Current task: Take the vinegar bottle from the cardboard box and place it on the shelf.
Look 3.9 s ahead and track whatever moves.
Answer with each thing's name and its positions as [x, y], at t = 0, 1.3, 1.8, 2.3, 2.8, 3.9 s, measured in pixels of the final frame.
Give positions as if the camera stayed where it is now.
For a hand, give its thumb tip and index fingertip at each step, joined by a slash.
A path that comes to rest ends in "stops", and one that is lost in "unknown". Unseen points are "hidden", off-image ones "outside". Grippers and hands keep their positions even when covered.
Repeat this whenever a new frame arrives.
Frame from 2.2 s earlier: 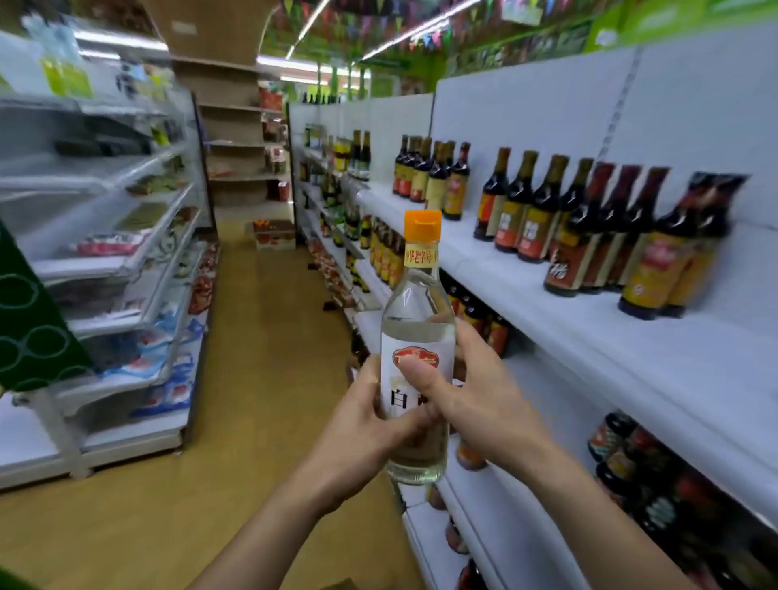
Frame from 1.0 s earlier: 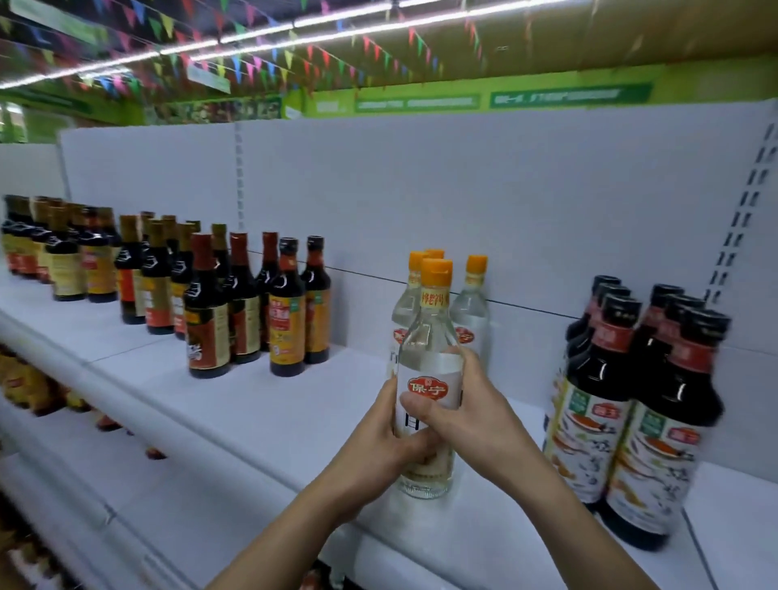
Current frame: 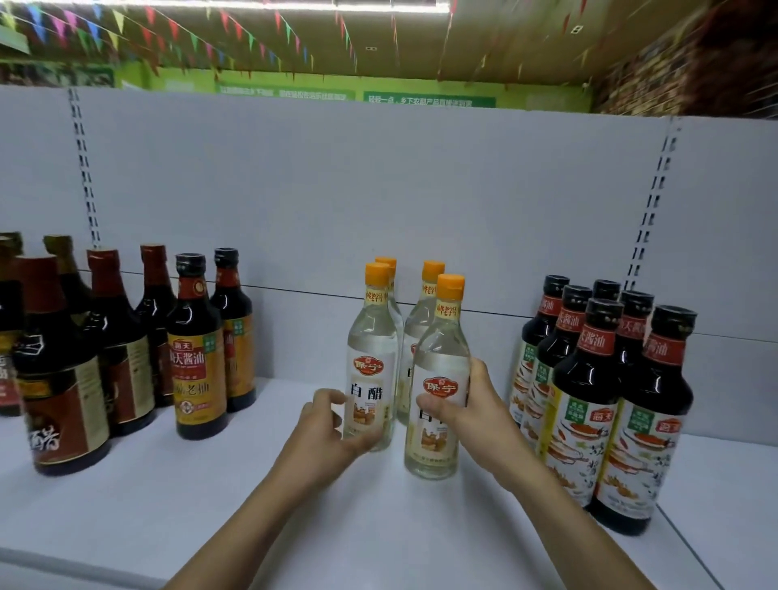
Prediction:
clear white vinegar bottle with orange cap: [439, 383] [423, 368] [423, 366] [421, 365] [433, 368] hidden
left hand: [383, 424]/[349, 391] [392, 415]/[373, 370] [388, 418]/[376, 370] [395, 435]/[348, 363] [341, 434]/[313, 406] unknown
right hand: [420, 396]/[444, 363] [393, 408]/[424, 380] [389, 418]/[426, 384] [398, 436]/[439, 403] [372, 450]/[374, 446] unknown

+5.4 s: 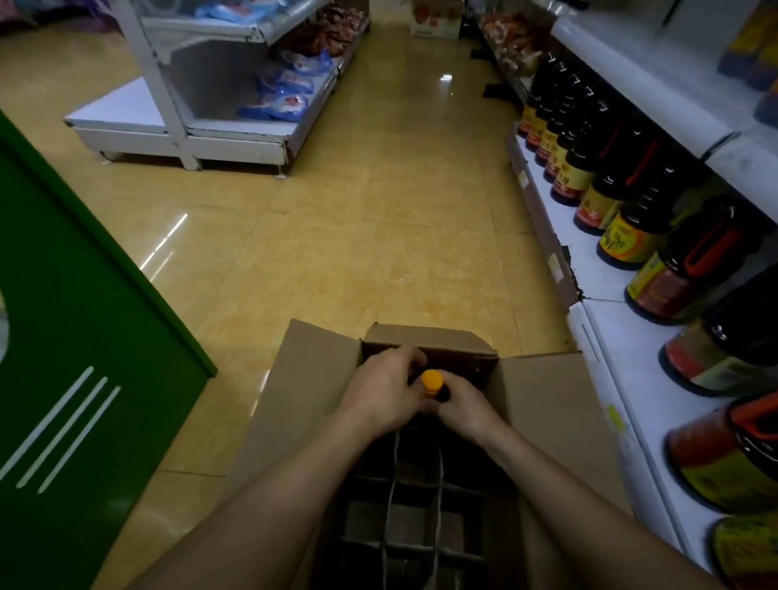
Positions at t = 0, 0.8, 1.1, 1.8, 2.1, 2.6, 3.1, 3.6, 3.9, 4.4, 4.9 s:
clear white vinegar bottle with orange cap: [429, 399] [457, 354] [459, 343] [456, 275] [497, 185] hidden hidden hidden hidden hidden hidden
left hand: [424, 378]/[423, 351] [461, 395]/[440, 331] [479, 389]/[443, 335] [512, 339]/[438, 298] [539, 343]/[474, 264] unknown
right hand: [417, 401]/[415, 388] [445, 286]/[453, 286] [468, 240]/[461, 232] [428, 275]/[455, 213] [455, 226]/[467, 156] unknown

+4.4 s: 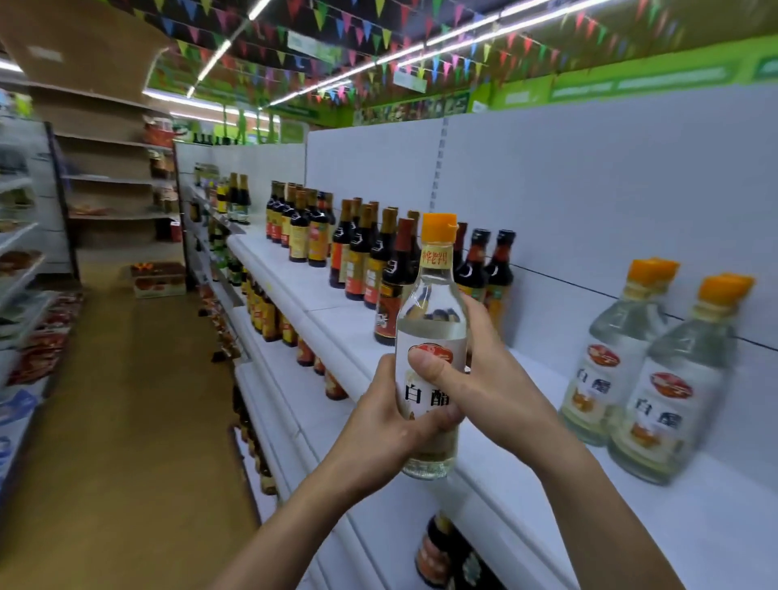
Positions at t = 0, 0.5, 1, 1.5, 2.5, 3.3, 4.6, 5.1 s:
clear white vinegar bottle with orange cap: [432, 353] [549, 366] [576, 376] [583, 374] [593, 363] [589, 361] [587, 375] hidden
left hand: [461, 408]/[432, 361] [566, 427]/[548, 379] [593, 443]/[586, 397] [581, 466]/[589, 392] [572, 452]/[591, 389] [569, 451]/[588, 380] [396, 384]/[388, 385] [121, 471]/[115, 479]
right hand: [414, 348]/[441, 281] [526, 361]/[567, 307] [559, 380]/[613, 333] [554, 404]/[590, 389] [564, 405]/[611, 391] [561, 403]/[603, 401] [398, 381]/[396, 381] [145, 456]/[142, 466]

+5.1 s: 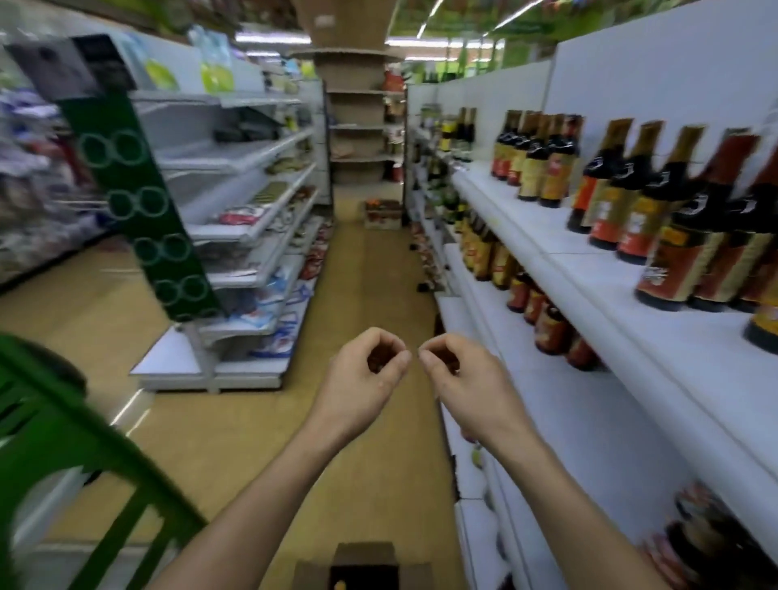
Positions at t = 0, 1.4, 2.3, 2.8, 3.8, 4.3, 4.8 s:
clear white vinegar bottle with orange cap: [340, 586] [340, 586] outside [341, 584] [337, 563] [326, 505] [322, 397]
left hand: [406, 355]/[404, 359] outside outside/[335, 570] outside/[347, 578] [352, 585]/[342, 559] [341, 541]/[333, 506] [345, 444]/[336, 408]
right hand: [423, 349]/[419, 356] outside/[346, 584] outside/[335, 585] [340, 555]/[335, 549] [329, 565]/[333, 535] [320, 506]/[330, 470] [308, 390]/[328, 350]

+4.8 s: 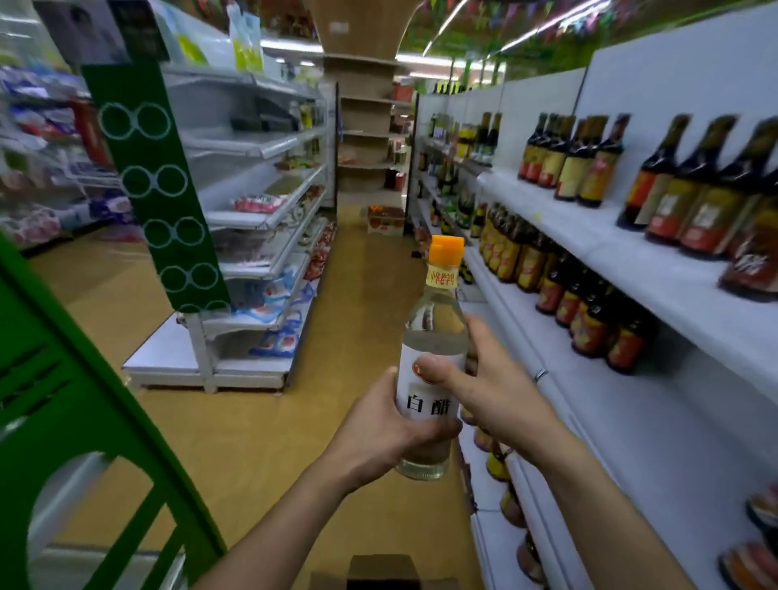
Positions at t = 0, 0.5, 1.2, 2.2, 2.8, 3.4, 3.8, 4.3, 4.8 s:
clear white vinegar bottle with orange cap: [433, 365] [678, 266] outside outside outside outside outside outside outside
left hand: [455, 421]/[435, 382] [701, 350]/[687, 282] outside unknown
right hand: [421, 354]/[435, 313] [666, 243]/[695, 195] outside unknown

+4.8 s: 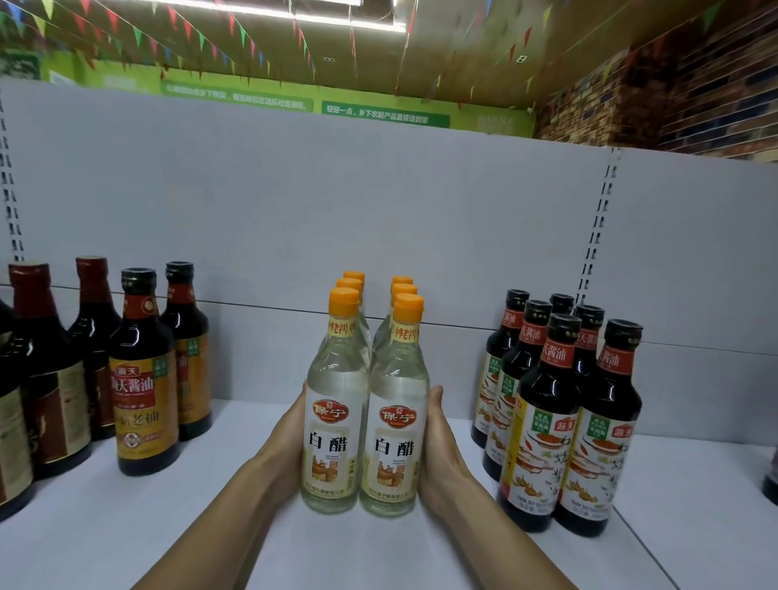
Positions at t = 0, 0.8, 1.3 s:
left hand: [320, 380]/[359, 405] [300, 371]/[345, 385] [324, 369]/[305, 339]
right hand: [435, 382]/[393, 397] [435, 385]/[390, 394] [494, 408]/[463, 399]

